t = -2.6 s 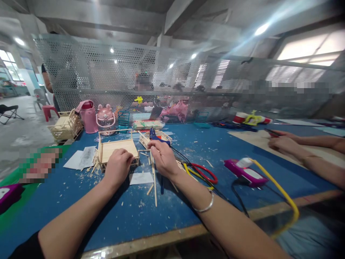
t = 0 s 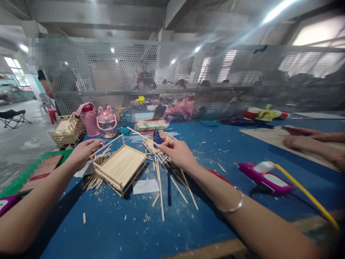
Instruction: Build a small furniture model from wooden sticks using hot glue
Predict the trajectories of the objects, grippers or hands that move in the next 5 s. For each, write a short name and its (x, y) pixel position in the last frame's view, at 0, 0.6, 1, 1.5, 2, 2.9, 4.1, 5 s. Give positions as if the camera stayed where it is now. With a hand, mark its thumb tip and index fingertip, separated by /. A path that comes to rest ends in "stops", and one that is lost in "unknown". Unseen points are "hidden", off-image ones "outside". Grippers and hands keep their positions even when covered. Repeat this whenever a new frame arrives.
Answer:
wooden stick furniture model: (121, 165) (122, 167) (122, 169) (122, 168) (122, 168) (122, 169) (113, 165) (113, 165)
thin wooden stick: (144, 137) (139, 146) (139, 146) (138, 146) (139, 145) (138, 146) (150, 167) (140, 175)
left hand: (104, 140)/(104, 143) (124, 140)/(127, 141) (127, 141)/(128, 142) (127, 142)/(128, 143) (126, 141)/(128, 142) (127, 142)/(126, 143) (141, 174)/(149, 165) (136, 178)/(136, 186)
right hand: (158, 147)/(161, 152) (152, 151)/(156, 157) (151, 150)/(156, 156) (150, 149)/(155, 156) (151, 150)/(155, 156) (150, 150)/(156, 156) (156, 169)/(153, 171) (174, 183)/(181, 192)

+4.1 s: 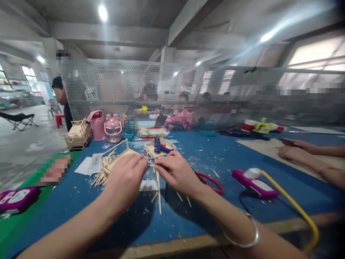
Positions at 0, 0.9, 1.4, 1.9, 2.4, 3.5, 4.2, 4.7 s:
thin wooden stick: (151, 165) (142, 175) (162, 167) (160, 173) (147, 162) (147, 167) (150, 171) (152, 177)
blue-handled cutting pliers: (167, 189) (169, 178) (172, 151) (167, 153) (175, 160) (158, 174) (170, 176) (168, 189)
left hand: (143, 169)/(150, 163) (138, 177)/(138, 185) (159, 170)/(160, 178) (157, 176)/(158, 186) (148, 164)/(150, 171) (150, 167)/(148, 179) (148, 176)/(157, 176) (152, 180)/(149, 160)
right hand: (156, 167)/(153, 169) (171, 183)/(177, 191) (183, 153)/(182, 160) (170, 177)/(172, 171) (179, 180)/(165, 155) (164, 186)/(155, 167) (170, 182)/(174, 174) (158, 177)/(151, 172)

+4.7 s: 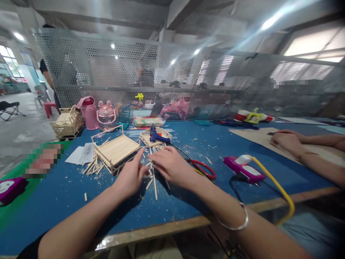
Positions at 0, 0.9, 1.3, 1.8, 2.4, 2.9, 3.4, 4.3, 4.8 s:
wooden stick furniture model: (116, 150) (123, 154) (124, 159) stops
thin wooden stick: (148, 165) (142, 133) (143, 125) (135, 134) (132, 137) stops
left hand: (147, 167)/(144, 148) (85, 140)/(101, 143) (105, 142)/(104, 139) (118, 138)/(118, 134) (121, 138)/(122, 137) stops
right hand: (154, 164)/(146, 159) (145, 145)/(146, 147) (152, 132)/(150, 134) (148, 137)/(147, 139) (144, 138)/(141, 141) (143, 138)/(141, 141) (145, 139)/(143, 141) stops

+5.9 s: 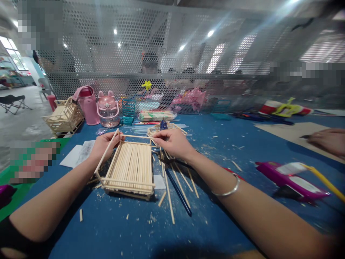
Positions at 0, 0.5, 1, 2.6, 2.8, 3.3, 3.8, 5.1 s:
wooden stick furniture model: (129, 166) (129, 166) (114, 161) stops
thin wooden stick: (137, 137) (138, 135) (149, 139) hidden (161, 159) (174, 173) (185, 187) (158, 159)
blue-handled cutting pliers: (175, 181) (175, 181) (175, 181) hidden (169, 165) (185, 136) (171, 149) (172, 162)
left hand: (125, 135)/(124, 137) (126, 136)/(124, 133) (90, 115)/(95, 104) (197, 182)/(201, 181) (167, 160)/(167, 165) (183, 177)/(179, 179) (197, 194)/(189, 197) (166, 165)/(165, 169)
right hand: (155, 139)/(151, 141) (156, 137)/(152, 140) (170, 140)/(163, 142) unknown

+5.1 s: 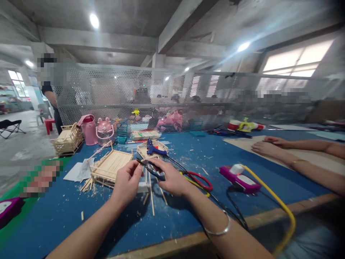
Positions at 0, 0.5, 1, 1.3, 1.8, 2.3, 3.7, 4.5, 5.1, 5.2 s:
thin wooden stick: (140, 163) (139, 163) (138, 159) (142, 163) (144, 165) (139, 174) (142, 168) (142, 168) (147, 172) (148, 173)
blue-handled cutting pliers: (153, 168) (150, 170) (150, 164) (154, 167) (157, 164) (153, 184) (168, 172) stops
left hand: (143, 165)/(145, 170) (142, 166)/(141, 176) (142, 163)/(140, 176) (145, 166)/(143, 168) (147, 167)/(147, 170) (145, 174)/(136, 159) (137, 188)/(137, 195) stops
right hand: (162, 182)/(145, 160) (156, 182)/(145, 160) (157, 174)/(151, 155) (159, 179)/(147, 159) (158, 176)/(152, 161) (148, 180)/(139, 173) (139, 178)/(140, 182) (140, 178)/(140, 182) (144, 181)/(144, 187) (144, 182)/(144, 187)

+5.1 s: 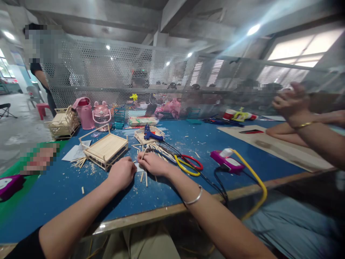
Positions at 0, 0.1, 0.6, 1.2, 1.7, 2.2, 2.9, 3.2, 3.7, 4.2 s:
thin wooden stick: (144, 154) (146, 155) (142, 151) (141, 151) (142, 148) (150, 160) (153, 157) (157, 155) (144, 153) (142, 153)
right hand: (142, 162)/(141, 167) (142, 163)/(142, 167) (140, 160)/(141, 166) (137, 158)/(141, 162) (138, 154)/(141, 159) (144, 163)/(144, 166) (143, 160)/(142, 162) (145, 158)/(148, 161) (138, 160)/(140, 164) (136, 160)/(138, 165)

